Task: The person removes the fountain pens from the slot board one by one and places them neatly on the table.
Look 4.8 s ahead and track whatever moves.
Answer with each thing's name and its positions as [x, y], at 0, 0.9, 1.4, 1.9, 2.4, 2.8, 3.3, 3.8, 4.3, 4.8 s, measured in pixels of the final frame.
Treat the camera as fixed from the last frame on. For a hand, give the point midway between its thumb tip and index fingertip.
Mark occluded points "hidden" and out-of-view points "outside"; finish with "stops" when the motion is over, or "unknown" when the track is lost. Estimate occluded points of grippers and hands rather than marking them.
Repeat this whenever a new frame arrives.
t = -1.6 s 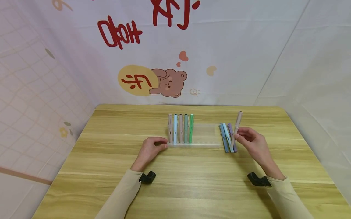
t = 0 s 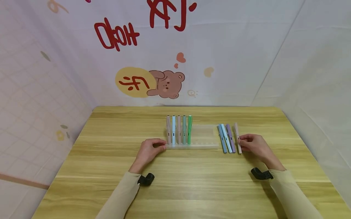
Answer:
right hand: [239, 141] [237, 142] [237, 141] [242, 138] [238, 132] [223, 133] [203, 136] [195, 135] [191, 135] [190, 136]

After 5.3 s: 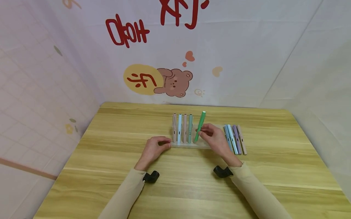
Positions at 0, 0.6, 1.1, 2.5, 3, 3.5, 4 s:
bright green fountain pen: [200, 127] [204, 126] [210, 126] [234, 126] [244, 130] [251, 132] [252, 134]
right hand: [199, 131] [202, 131] [209, 131] [235, 132] [245, 135] [252, 137] [254, 137]

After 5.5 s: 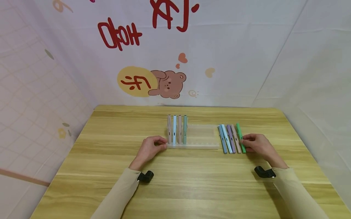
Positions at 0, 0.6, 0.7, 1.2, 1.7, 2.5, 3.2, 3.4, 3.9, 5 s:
right hand: [243, 141] [243, 142] [243, 142] [245, 142] [246, 135] [226, 135] [205, 138] [201, 138] [192, 136] [185, 137]

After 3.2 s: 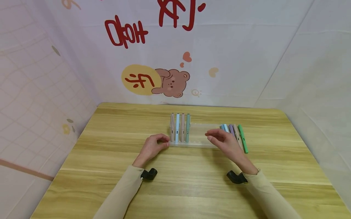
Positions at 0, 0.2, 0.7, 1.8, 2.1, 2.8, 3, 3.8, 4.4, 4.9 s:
gray-green fountain pen: [188, 128] [188, 128] [188, 128] [188, 128] [187, 128] [191, 125] [191, 124] [203, 124] [214, 124] [221, 126]
right hand: [208, 136] [204, 136] [195, 134] [187, 135] [187, 136] [190, 130] [191, 129] [202, 130] [214, 130] [221, 132]

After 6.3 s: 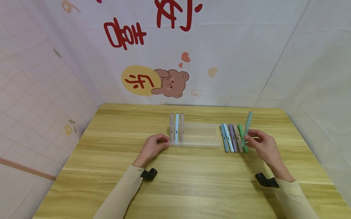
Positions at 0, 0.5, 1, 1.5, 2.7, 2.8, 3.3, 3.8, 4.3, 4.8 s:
gray-green fountain pen: [247, 130] [247, 132] [250, 137] [248, 137] [247, 137] [247, 137] [247, 140] [241, 140] stops
right hand: [248, 135] [252, 137] [253, 141] [252, 142] [251, 142] [251, 142] [250, 142] [251, 141] [242, 131] [218, 132]

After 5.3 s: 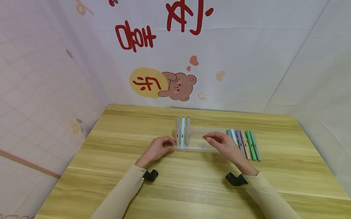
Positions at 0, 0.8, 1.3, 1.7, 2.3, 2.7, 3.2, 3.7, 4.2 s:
beige fountain pen: [188, 131] [188, 131] [188, 131] [188, 132] [189, 129] [192, 127] [201, 126] [216, 125] [232, 126]
right hand: [206, 139] [193, 137] [189, 140] [188, 141] [189, 137] [191, 135] [200, 134] [216, 133] [232, 134]

